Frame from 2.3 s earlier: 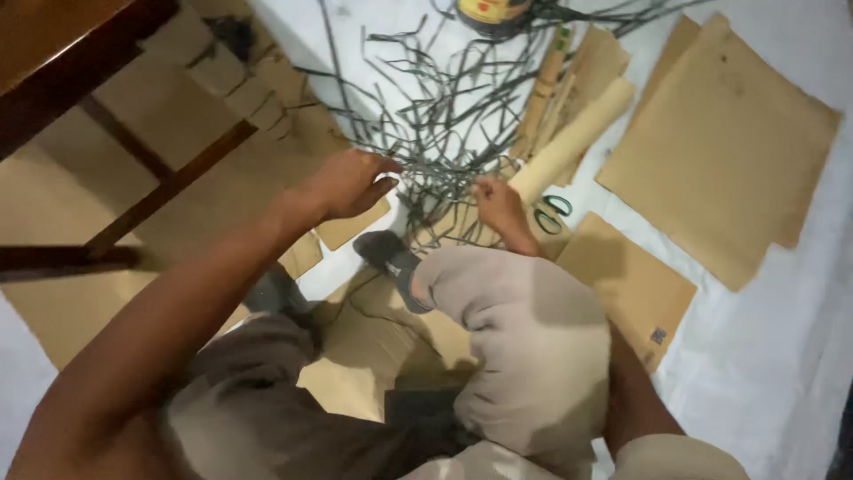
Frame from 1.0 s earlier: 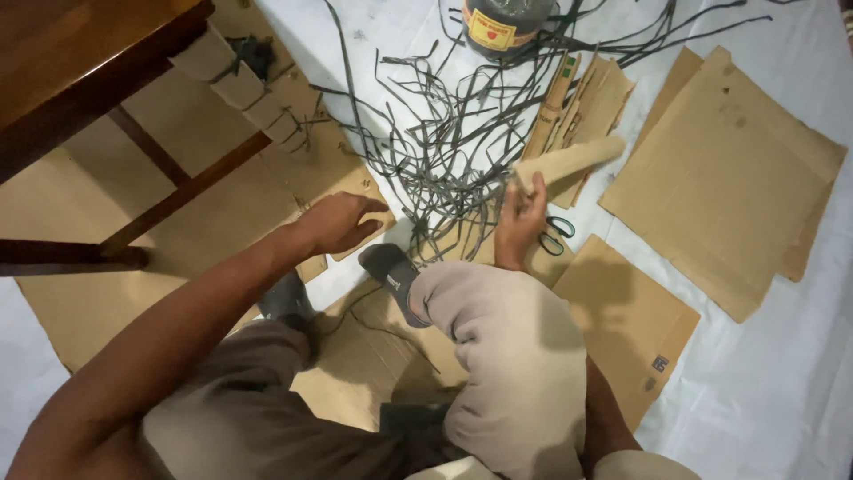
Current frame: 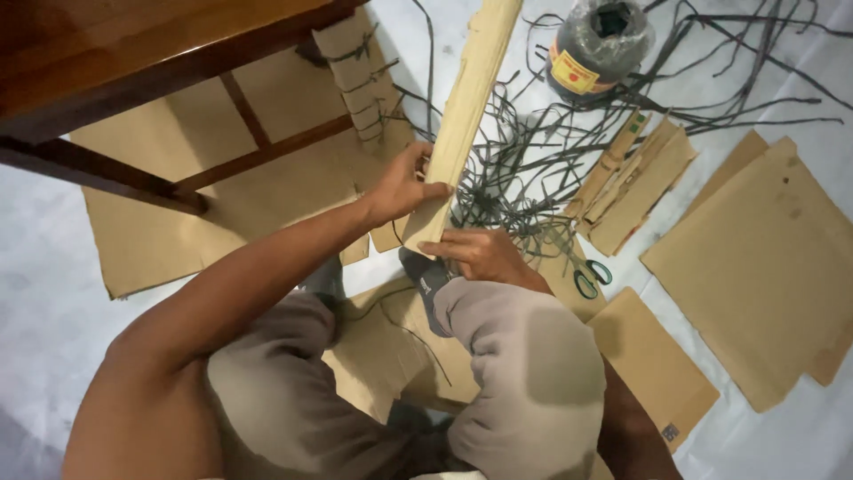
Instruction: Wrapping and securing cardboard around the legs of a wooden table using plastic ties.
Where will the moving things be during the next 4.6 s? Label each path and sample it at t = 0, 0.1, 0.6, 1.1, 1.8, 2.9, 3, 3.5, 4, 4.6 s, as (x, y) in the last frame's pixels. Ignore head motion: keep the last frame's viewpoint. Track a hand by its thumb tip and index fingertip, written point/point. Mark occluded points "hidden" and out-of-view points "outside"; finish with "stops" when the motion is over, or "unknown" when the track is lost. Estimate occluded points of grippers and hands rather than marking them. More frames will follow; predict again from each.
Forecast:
long plain cardboard strip: (462, 120) (444, 122) (463, 97) (477, 185) (526, 209) stops
folded cardboard strip with green print inside: (606, 167) (606, 167) (606, 167) (606, 167) (606, 167) (588, 184) (570, 188) (424, 198) (364, 218) (315, 189)
left hand: (448, 190)/(441, 155) (436, 187)/(435, 159) (392, 187)/(400, 166) (441, 229)/(448, 204) (446, 248)/(449, 235) (417, 229)/(419, 218) (413, 225)/(415, 214) (388, 225)/(382, 165) (322, 238)/(321, 210) (261, 215)/(266, 207)
right hand: (462, 257)/(425, 245) (462, 258)/(420, 243) (502, 202)/(496, 194) (470, 219)/(469, 205) (544, 218)/(552, 216) (583, 204)/(602, 190) (566, 209)/(584, 192) (478, 205)/(469, 188) (454, 192)/(450, 169) (381, 159)/(367, 151)

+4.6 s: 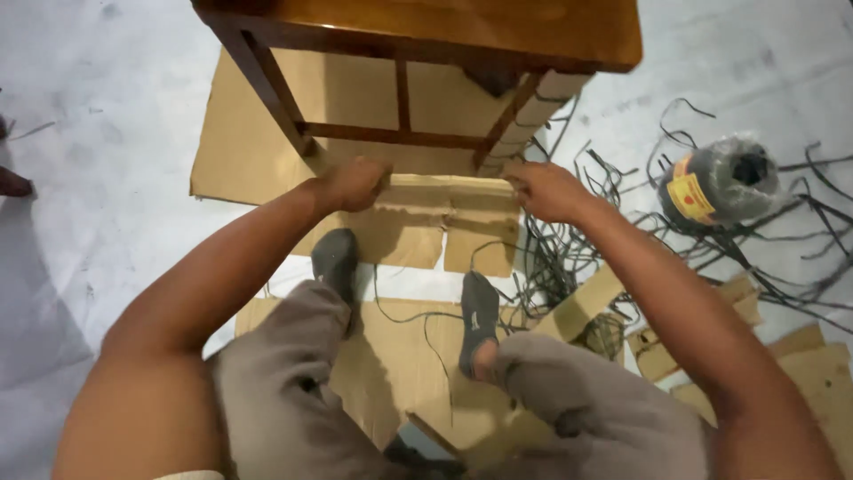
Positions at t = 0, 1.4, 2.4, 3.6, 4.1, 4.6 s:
folded cardboard strip with green print inside: (446, 191) (422, 149) (421, 153) (409, 156) stops
left hand: (380, 185)/(385, 180) (389, 160)/(386, 138) (383, 160)/(379, 150) (440, 213)/(451, 183) (440, 239)/(447, 229) (426, 254)/(426, 246)
right hand: (518, 197)/(507, 182) (461, 161)/(460, 133) (462, 163)/(467, 151) (501, 235)/(501, 226) (542, 239)/(543, 241) (546, 225)/(547, 225)

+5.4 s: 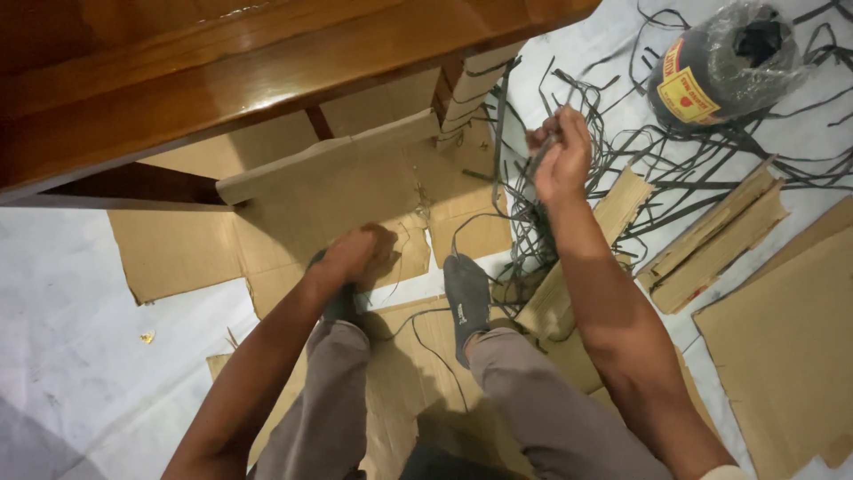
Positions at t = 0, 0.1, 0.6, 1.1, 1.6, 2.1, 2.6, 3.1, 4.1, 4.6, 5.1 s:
black plastic tie: (544, 149) (522, 152) (440, 203) (430, 209) (432, 205) (435, 162) (428, 149) (422, 132) (427, 136) stops
left hand: (394, 254)/(385, 243) (385, 243)/(393, 231) (419, 157)/(417, 107) (411, 156)/(417, 124) (424, 129)/(422, 119) (418, 123)/(411, 105) (420, 125)/(421, 116) (418, 126)/(405, 106) (413, 130)/(412, 115) (410, 127)/(408, 112) (406, 125)/(402, 112)
right hand: (569, 116)/(564, 117) (544, 118)/(537, 127) (427, 196)/(429, 206) (430, 158)/(424, 154) (431, 159)/(427, 152) (437, 157)/(432, 164) (432, 156)/(432, 160) (432, 121)/(436, 101) (448, 154)/(442, 152) (420, 159)/(419, 155) (418, 165)/(414, 155)

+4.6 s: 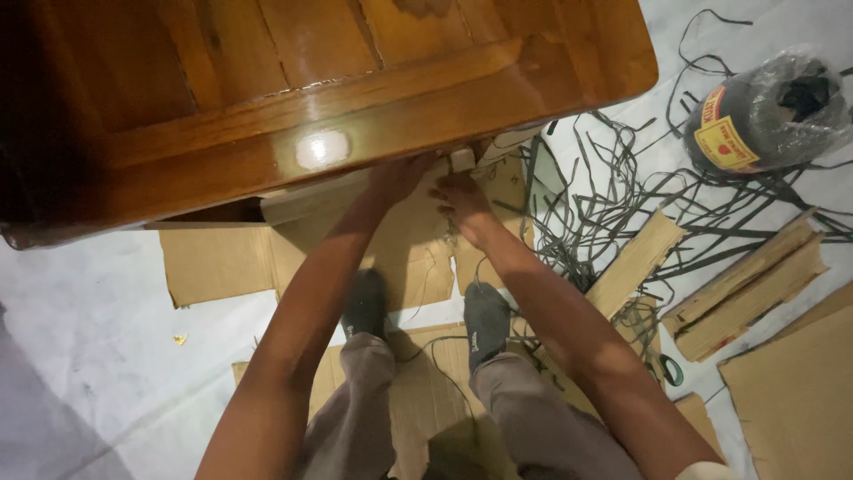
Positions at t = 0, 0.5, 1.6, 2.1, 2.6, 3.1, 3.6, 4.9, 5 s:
left hand: (434, 155)/(433, 141) (430, 152)/(427, 139) (445, 161)/(445, 151) (444, 169)/(448, 163) (437, 163)/(437, 150) (440, 159)/(433, 143) (438, 165)/(440, 155) (434, 159)/(430, 145) (435, 160)/(432, 148)
right hand: (442, 184)/(442, 179) (441, 190)/(437, 180) (472, 205)/(477, 208) (459, 180)/(457, 171) (455, 167)/(461, 167) (449, 170)/(450, 166) (457, 162)/(450, 167) stops

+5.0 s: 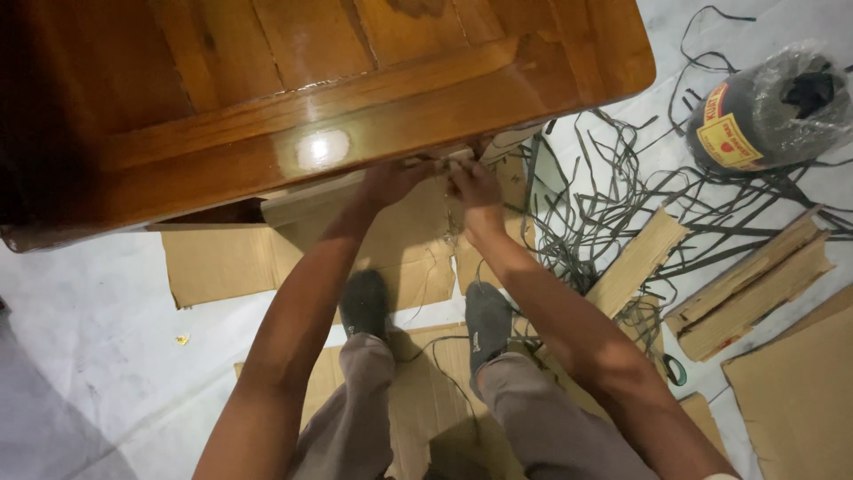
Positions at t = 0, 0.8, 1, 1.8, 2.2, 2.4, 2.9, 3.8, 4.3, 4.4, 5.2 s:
right hand: (458, 166)/(453, 168) (449, 174)/(450, 166) (451, 167)/(453, 166) (448, 171)/(447, 160) (445, 173)/(448, 165) (441, 173)/(446, 169) (441, 178)/(445, 170) (444, 175)/(448, 170) (449, 184)/(455, 182) (451, 185)/(455, 182) (452, 206)/(447, 198)

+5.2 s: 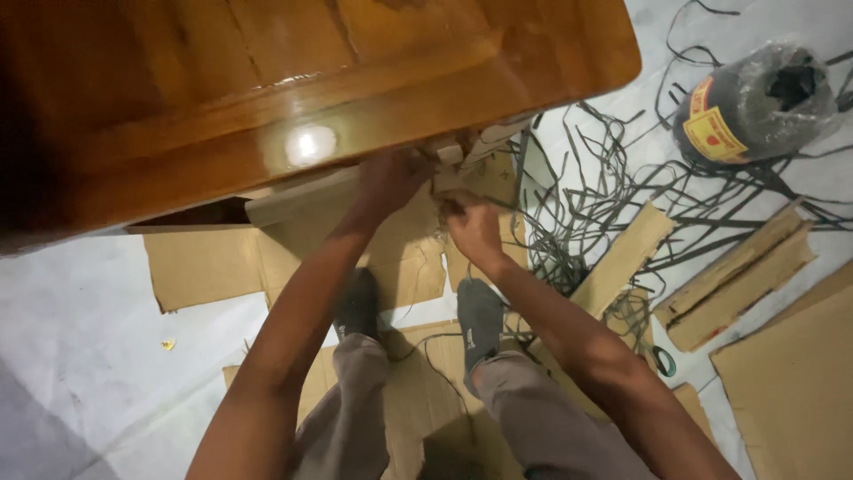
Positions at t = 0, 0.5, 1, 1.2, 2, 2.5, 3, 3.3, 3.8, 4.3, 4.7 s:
black plastic tie: hidden hidden (553, 181) (555, 182) (498, 194) (430, 204) (418, 232) (413, 192) (417, 177) (409, 169) (406, 170)
left hand: (436, 169)/(429, 160) (442, 214)/(439, 193) (433, 253)/(444, 244) (423, 250)/(428, 241) (446, 231)/(448, 210) (425, 203)/(427, 197) (397, 192)/(390, 152) (396, 179)/(395, 151) (400, 177)/(397, 164) (395, 153)/(396, 148) (389, 137)/(385, 124)
right hand: (447, 203)/(441, 195) (537, 208)/(538, 199) (561, 190)/(565, 181) (558, 186)/(564, 176) (519, 201)/(511, 197) (450, 223)/(446, 213) (435, 239)/(439, 245) (430, 204)/(426, 203) (426, 178)/(420, 168) (413, 170)/(410, 155) (412, 175)/(407, 173)

